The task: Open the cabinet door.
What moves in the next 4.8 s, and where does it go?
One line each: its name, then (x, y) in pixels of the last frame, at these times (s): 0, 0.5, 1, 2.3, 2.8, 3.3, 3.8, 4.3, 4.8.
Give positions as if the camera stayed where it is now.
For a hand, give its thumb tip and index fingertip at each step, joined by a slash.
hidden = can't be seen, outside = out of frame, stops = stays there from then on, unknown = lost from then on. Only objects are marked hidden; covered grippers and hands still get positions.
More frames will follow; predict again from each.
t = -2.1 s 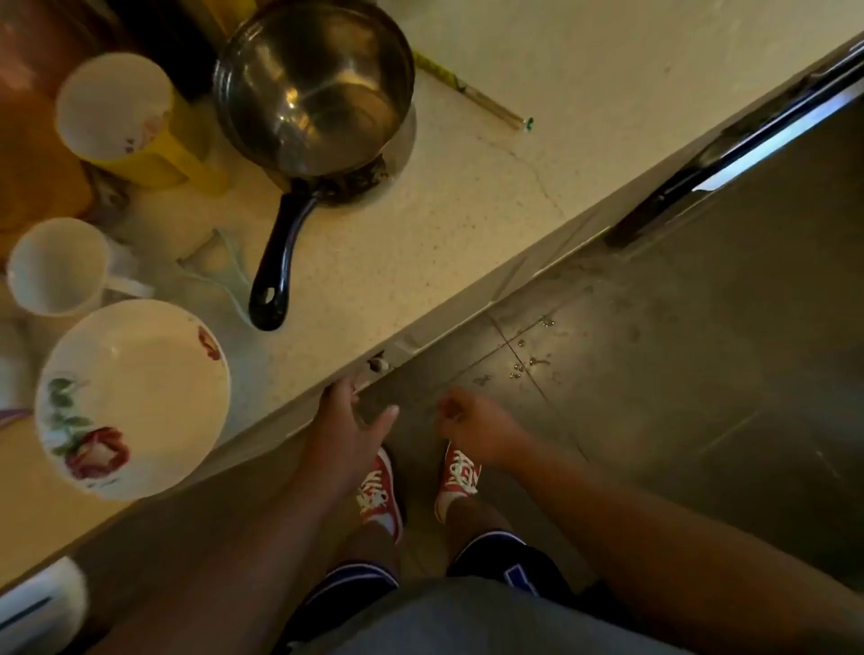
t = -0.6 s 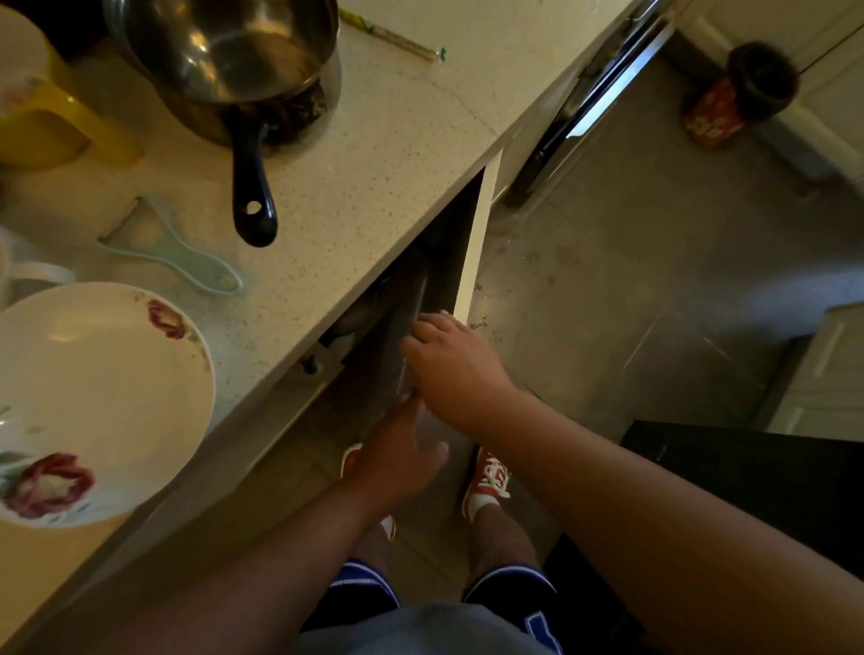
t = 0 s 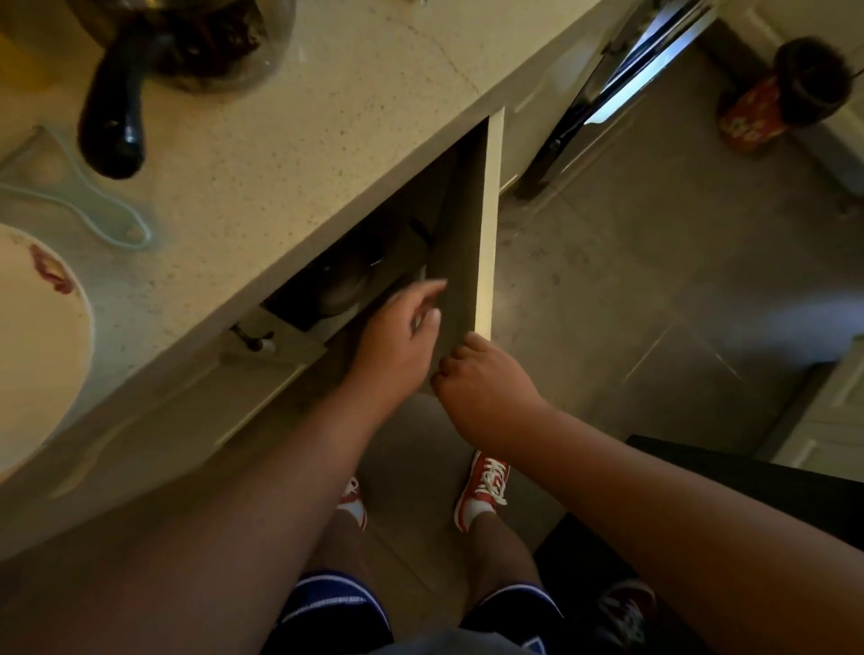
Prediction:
white cabinet door: (470, 243) (559, 235) (607, 202) (443, 224) stops
white cabinet door: (169, 419) (169, 419) hidden (140, 456) (178, 434) (140, 517) (140, 550) (125, 585) (109, 602)
left hand: (435, 307)/(444, 274) (539, 291)/(598, 248) (603, 246)/(665, 189) (278, 399)/(212, 350) (287, 390)/(226, 362) (317, 450)/(304, 455) (347, 589)/(299, 575) outside outside
right hand: (444, 396)/(442, 385) (582, 364)/(567, 323) (631, 286)/(676, 219) (260, 360)/(244, 321) (295, 344)/(274, 352) (319, 451)/(304, 458) (292, 589)/(270, 576) outside outside

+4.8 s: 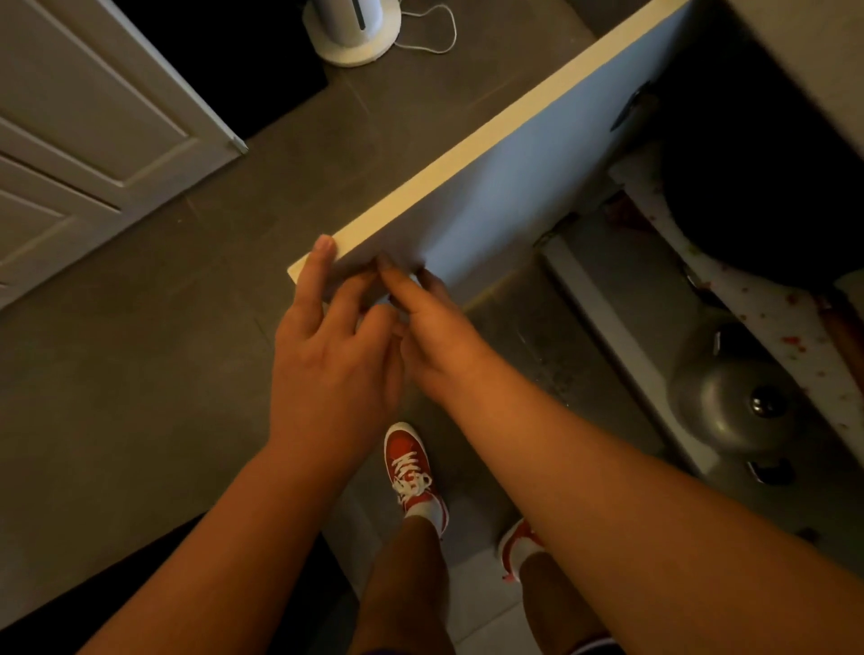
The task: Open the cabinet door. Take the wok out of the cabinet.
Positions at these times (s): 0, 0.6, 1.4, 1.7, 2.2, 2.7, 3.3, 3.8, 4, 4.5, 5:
white cabinet door: (506, 182) (486, 176) (471, 205) (471, 205) (471, 205) (471, 205) (471, 205) (471, 205) (471, 205) (471, 205) hidden
black wok with wooden handle: (756, 182) (756, 182) (756, 182) (758, 233) (731, 221) (747, 254) (795, 417) outside hidden hidden hidden
left hand: (396, 323)/(385, 314) (392, 289)/(382, 277) (794, 404)/(773, 407) (822, 358)/(798, 366) (800, 322)/(801, 338) (770, 385)/(779, 393) (770, 634)/outside outside unknown
right hand: (379, 268)/(390, 261) (407, 243)/(401, 248) outside (831, 423)/(854, 401) (741, 368)/(741, 371) (720, 447)/(732, 446) outside unknown

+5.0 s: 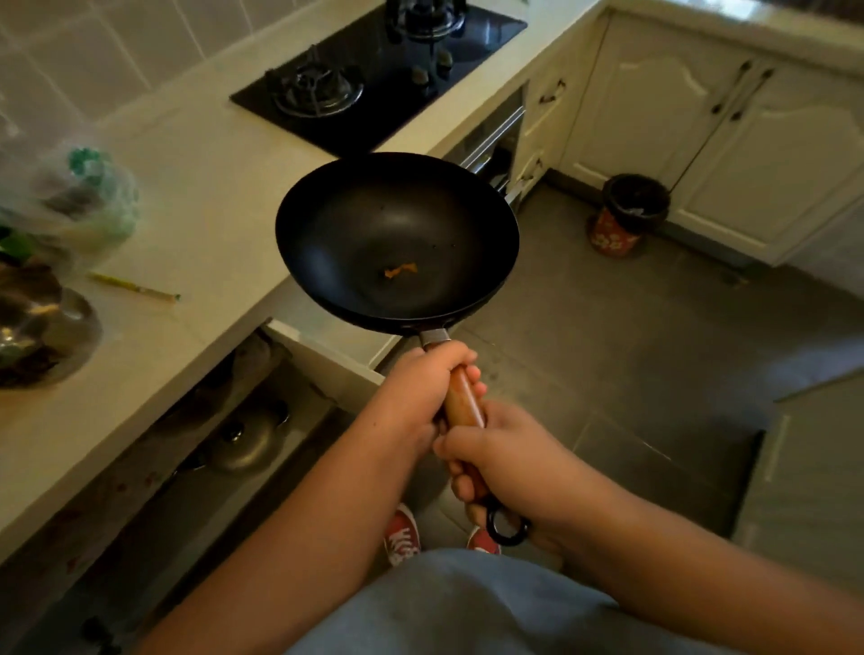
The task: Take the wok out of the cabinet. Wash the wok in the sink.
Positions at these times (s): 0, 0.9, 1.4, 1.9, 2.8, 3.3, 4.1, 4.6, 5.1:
black wok with wooden handle: (398, 242) (681, 84) (770, 9) outside outside outside outside outside outside
left hand: (473, 355)/(470, 361) (666, 217)/(662, 217) (750, 134)/(746, 135) (748, 70)/(745, 74) outside outside outside outside outside
right hand: (434, 451)/(434, 445) (621, 256)/(620, 247) (721, 173)/(728, 163) (727, 85)/(729, 80) outside outside outside outside outside

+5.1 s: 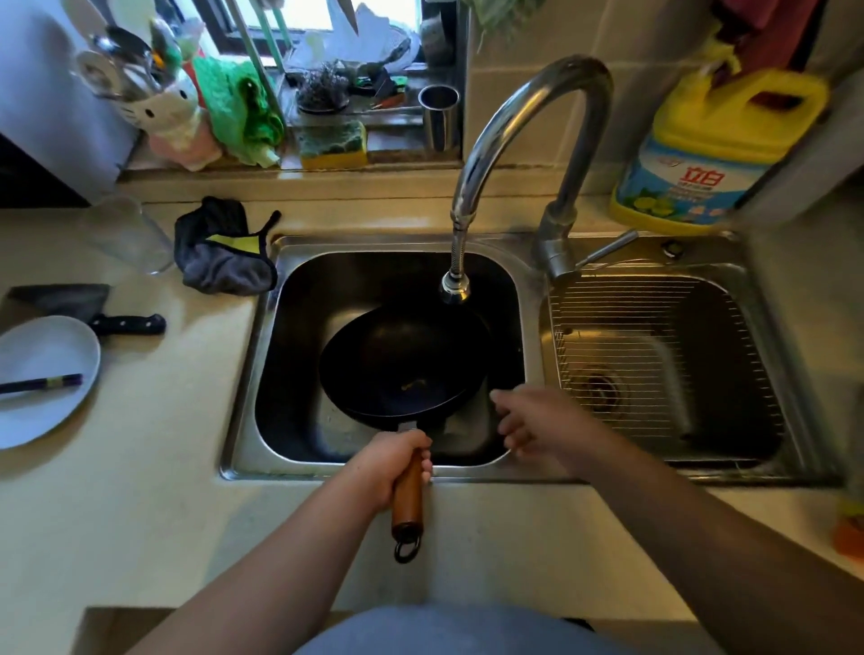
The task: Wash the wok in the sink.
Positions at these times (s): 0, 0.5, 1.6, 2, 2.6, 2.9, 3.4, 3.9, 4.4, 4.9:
black wok with wooden handle: (404, 365) (411, 361) (414, 363) (404, 371) (393, 358) (397, 338) (387, 340) (409, 372) (430, 362) (422, 355)
left hand: (432, 446)/(432, 450) (422, 436)/(434, 453) (425, 435)/(432, 448) (451, 426)/(459, 438) (484, 444)/(488, 456) (495, 447)/(498, 446) (504, 451)/(496, 445) (493, 441)/(492, 449) (506, 452)/(511, 457) (529, 463)/(526, 459)
right hand: (495, 392)/(495, 410) (598, 241)/(594, 247) (552, 319)/(546, 332) (422, 473)/(415, 488) (465, 514)/(454, 498) (492, 523)/(485, 517) (513, 531)/(504, 509) (499, 520)/(490, 510) (499, 535)/(494, 521) (527, 546)/(513, 522)

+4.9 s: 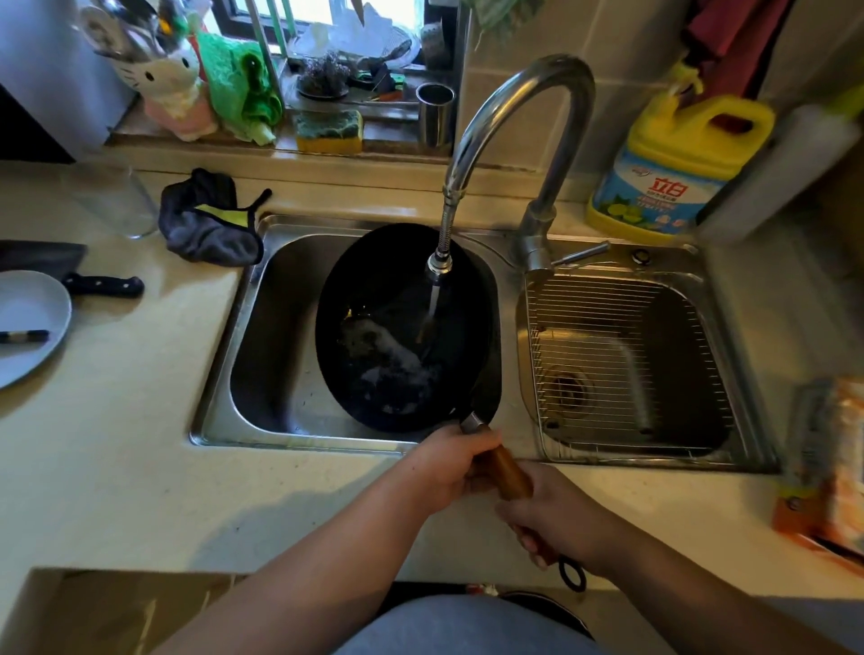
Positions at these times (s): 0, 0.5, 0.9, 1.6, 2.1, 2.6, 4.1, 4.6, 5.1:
black wok with wooden handle: (405, 328) (366, 322) (351, 313) (370, 311) (387, 319) (392, 338) (464, 291) (433, 312) (407, 328)
left hand: (501, 436)/(498, 434) (479, 424)/(476, 430) (454, 409)/(471, 423) (454, 383)/(442, 401) (457, 372)/(460, 382) (462, 342)/(469, 363) unknown
right hand: (496, 510)/(483, 489) (497, 513)/(492, 491) (463, 520)/(456, 500) (459, 473)/(454, 464) (467, 446)/(466, 441) (469, 385)/(460, 398) (472, 324)/(433, 335) unknown

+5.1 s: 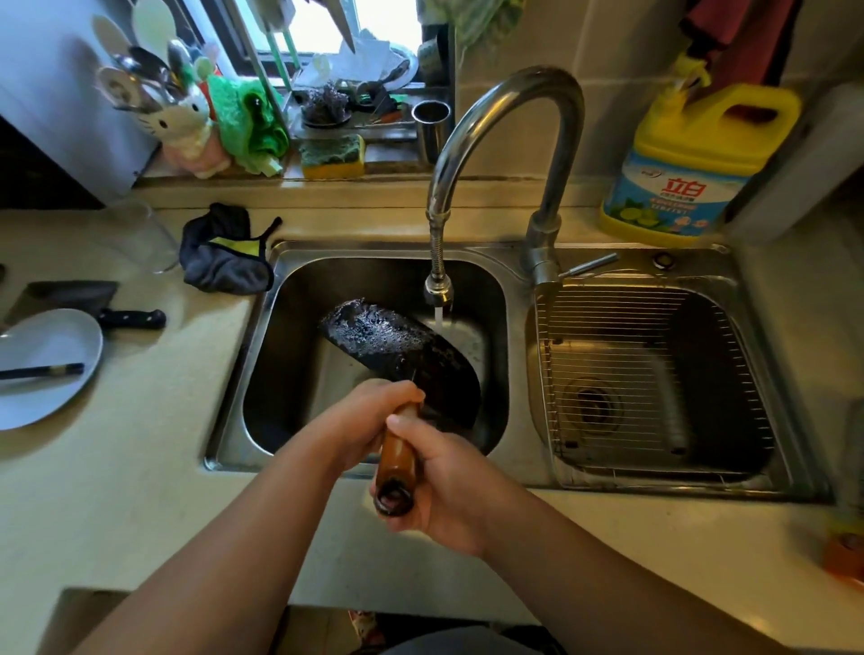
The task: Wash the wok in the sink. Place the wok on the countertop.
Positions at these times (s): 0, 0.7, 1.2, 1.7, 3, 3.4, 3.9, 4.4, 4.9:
black wok with wooden handle: (401, 354) (410, 379) (393, 374) (375, 368) (265, 316) (251, 329) (223, 351) outside hidden
left hand: (427, 396)/(424, 407) (446, 436)/(447, 435) (454, 398)/(453, 414) (424, 407)/(428, 411) (349, 370)/(336, 384) (319, 396)/(305, 416) (373, 447)/(370, 462) (324, 640)/outside outside
right hand: (384, 418)/(365, 446) (425, 502)/(423, 503) (433, 481)/(432, 484) (573, 267)/(563, 282) (284, 463)/(279, 485) (223, 509)/(228, 501) (358, 623)/(355, 588) outside outside

